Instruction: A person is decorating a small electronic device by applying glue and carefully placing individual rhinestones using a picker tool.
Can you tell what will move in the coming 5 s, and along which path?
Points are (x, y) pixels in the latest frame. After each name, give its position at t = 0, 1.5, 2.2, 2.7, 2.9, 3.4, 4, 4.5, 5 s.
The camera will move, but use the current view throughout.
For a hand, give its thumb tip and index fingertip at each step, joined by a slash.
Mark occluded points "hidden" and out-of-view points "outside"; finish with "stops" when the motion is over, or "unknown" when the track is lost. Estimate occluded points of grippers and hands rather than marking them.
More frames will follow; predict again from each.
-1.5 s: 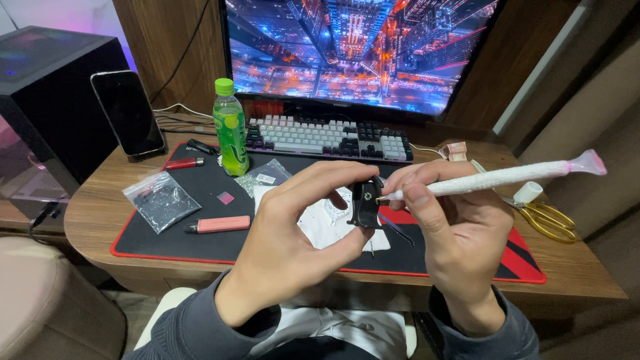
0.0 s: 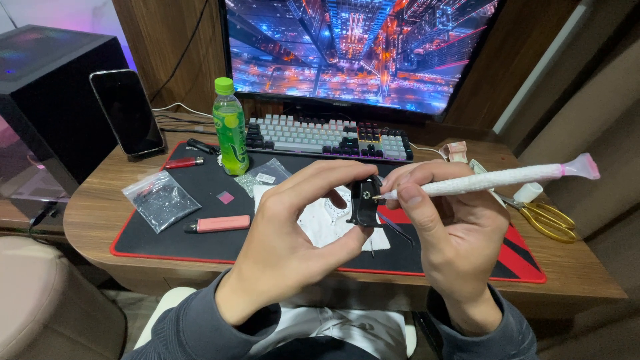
small black device with rhinestones: (365, 202) (344, 177) (339, 175) (342, 177) (343, 177) (343, 178) (353, 185) (361, 194) (363, 195)
white picker pen with pink end: (487, 181) (458, 148) (365, 175) (364, 174) (364, 173) (368, 172) (465, 151) (490, 183) (497, 197)
left hand: (363, 226)/(375, 171) (347, 203)/(349, 151) (337, 201)/(343, 147) (340, 201)/(348, 149) (342, 202)/(348, 149) (343, 203)/(349, 150) (355, 212)/(358, 159) (367, 218)/(365, 164) (369, 221)/(364, 165)
right hand: (407, 183)/(407, 187) (406, 152)/(403, 153) (354, 190)/(350, 187) (358, 198)/(352, 195) (356, 198)/(349, 193) (352, 186)/(349, 187) (425, 159)/(418, 164) (417, 186)/(416, 188) (411, 188)/(410, 191)

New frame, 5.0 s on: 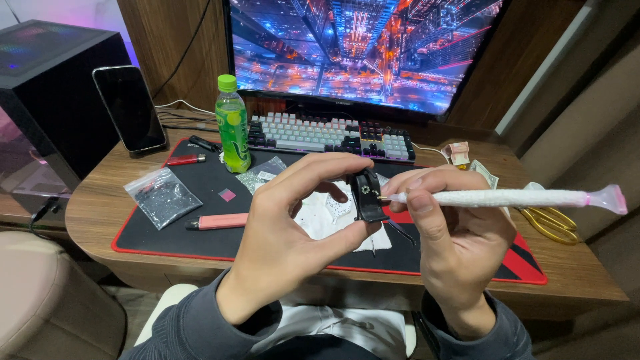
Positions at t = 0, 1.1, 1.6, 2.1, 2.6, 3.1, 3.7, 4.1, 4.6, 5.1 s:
small black device with rhinestones: (367, 195) (366, 197) (366, 197) (365, 196) (366, 197) (365, 197) (367, 196) (373, 206) stops
white picker pen with pink end: (502, 198) (498, 204) (497, 204) (501, 201) (500, 205) (497, 204) (504, 205) (521, 231) (523, 239) (523, 239)
left hand: (373, 221)/(369, 165) (373, 221)/(367, 166) (372, 222)/(367, 168) (374, 222)/(368, 167) (373, 223)/(368, 167) (372, 222)/(367, 168) (375, 225)/(367, 167) (379, 232)/(376, 174) (375, 235)/(380, 177) (375, 234)/(382, 178)
right hand: (415, 188)/(414, 191) (411, 192)/(415, 194) (409, 191)/(411, 192) (417, 189)/(415, 190) (413, 190)/(415, 190) (410, 189)/(412, 191) (418, 191)/(418, 192) (423, 209)/(421, 216) (428, 217)/(428, 218) (426, 217)/(429, 217)

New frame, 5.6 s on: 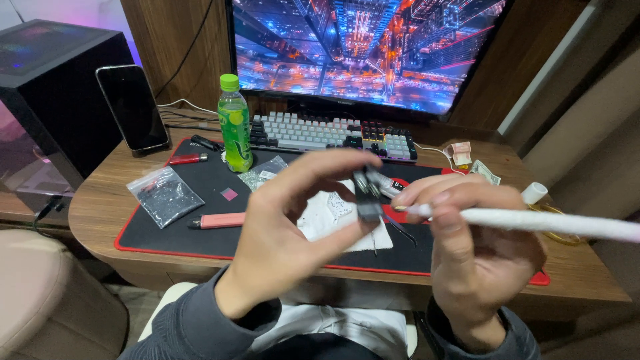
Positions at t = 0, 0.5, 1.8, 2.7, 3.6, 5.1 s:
small black device with rhinestones: (367, 193) (325, 150) (324, 153) (346, 187) (373, 214) (368, 213)
white picker pen with pink end: (530, 221) (406, 268) (333, 232) (333, 232) hidden hidden
white cotton swab: hidden hidden (367, 205) (415, 154) (395, 217) (390, 215)
left hand: (376, 217)/(373, 161) (340, 178)/(318, 130) (339, 176)/(319, 125) (368, 205)/(345, 154) (387, 228)/(370, 195) (380, 223)/(369, 195)
right hand: (442, 206)/(444, 204) (337, 250)/(336, 236) (368, 200)/(374, 204) (425, 165)/(417, 143) (412, 219)/(419, 218) (404, 223)/(409, 219)

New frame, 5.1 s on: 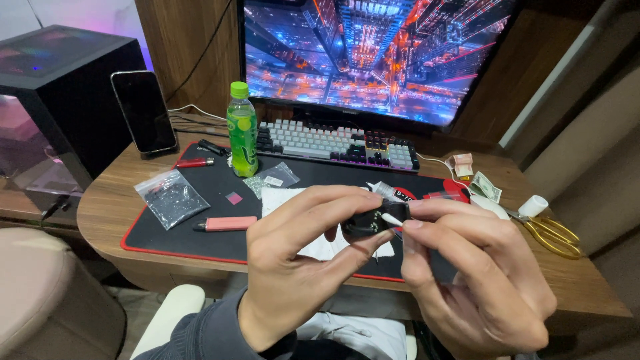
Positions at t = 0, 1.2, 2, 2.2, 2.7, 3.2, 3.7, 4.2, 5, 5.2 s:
small black device with rhinestones: (374, 219) (374, 223) (375, 223) (375, 224) (375, 224) (376, 225) (376, 225) (379, 225) (323, 167) (316, 163)
white cotton swab: (395, 222) (394, 228) (391, 230) (392, 230) (395, 227) (392, 230) (394, 228) (424, 236) (380, 180) (367, 211)
left hand: (386, 229)/(376, 202) (384, 232)/(377, 205) (382, 233)/(378, 207) (383, 233)/(377, 207) (383, 231)/(377, 207) (381, 233)/(378, 208) (382, 234)/(378, 208) (390, 247)/(387, 202) (335, 183)/(325, 150) (329, 177)/(318, 150)
right hand: (409, 230)/(413, 226) (407, 234)/(414, 230) (402, 235)/(411, 232) (405, 237)/(414, 234) (408, 232)/(414, 230) (402, 237)/(413, 234) (405, 233)/(413, 231) (439, 236)/(448, 241) (387, 176)/(383, 177) (373, 208)/(371, 214)

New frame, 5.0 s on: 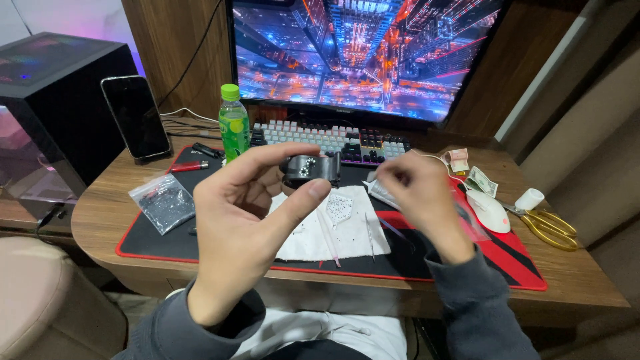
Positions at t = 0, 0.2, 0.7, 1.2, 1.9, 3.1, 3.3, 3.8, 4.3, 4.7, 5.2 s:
small black device with rhinestones: (311, 168) (304, 164) (288, 150) (279, 149) (283, 154) (302, 156) (302, 158) (350, 192) (372, 219) stops
white picker pen with pink end: (328, 235) (328, 235) (328, 235) (323, 239) (365, 187) (358, 182) (360, 181) (484, 155) (510, 205) (503, 211) (498, 212)
white cotton swab: (373, 178) (362, 209) (356, 232) stops
left hand: (323, 184)/(312, 151) (318, 177)/(306, 151) (300, 158)/(298, 138) (282, 149)/(287, 133) (302, 156)/(286, 143) (324, 172)/(311, 137) (324, 173)/(313, 140) (370, 214)/(358, 162) (395, 248)/(380, 186) stops
right hand: (380, 173)/(376, 175) (368, 205)/(366, 212) (355, 221)/(347, 219) (330, 232)/(322, 230) (354, 192)/(348, 187) (345, 197)/(344, 201) (347, 196)/(344, 198) (442, 164)/(435, 162) (431, 211)/(428, 209) (424, 212)/(425, 213) (420, 213)/(422, 213)

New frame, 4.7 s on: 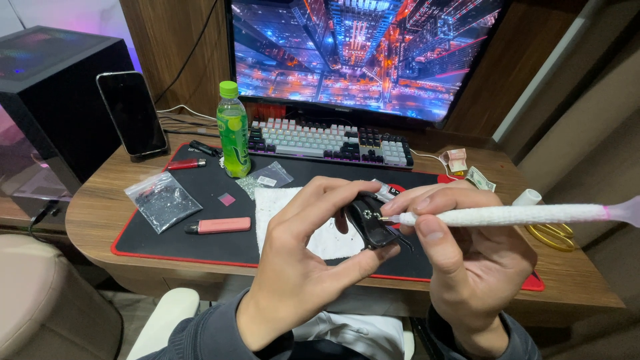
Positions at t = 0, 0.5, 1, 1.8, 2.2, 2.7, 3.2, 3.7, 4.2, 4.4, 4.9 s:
small black device with rhinestones: (371, 220) (371, 220) (369, 219) (370, 214) (352, 195) (314, 162) (319, 164) (321, 166) (341, 182) (359, 196) (363, 203)
white picker pen with pink end: (515, 215) (513, 215) (512, 216) (514, 207) (514, 189) (364, 178) (355, 177) (357, 176) (463, 144) (483, 175) (484, 183)
left hand: (392, 247)/(381, 188) (392, 246)/(380, 188) (390, 247)/(379, 188) (393, 245)/(381, 177) (353, 220)/(359, 151) (333, 184)/(316, 124) (338, 188)/(322, 128) (340, 189)/(324, 130) (359, 209)/(350, 145) (377, 223)/(366, 158) (371, 227)/(369, 164)
right hand: (425, 212)/(426, 213) (421, 213)/(423, 213) (419, 215)/(420, 213) (434, 207)/(432, 206) (438, 188)/(436, 183) (345, 188)/(345, 188) (342, 193)/(343, 201) (346, 195)/(340, 193) (425, 152)/(416, 152) (429, 183)/(417, 176) (425, 190)/(417, 186)

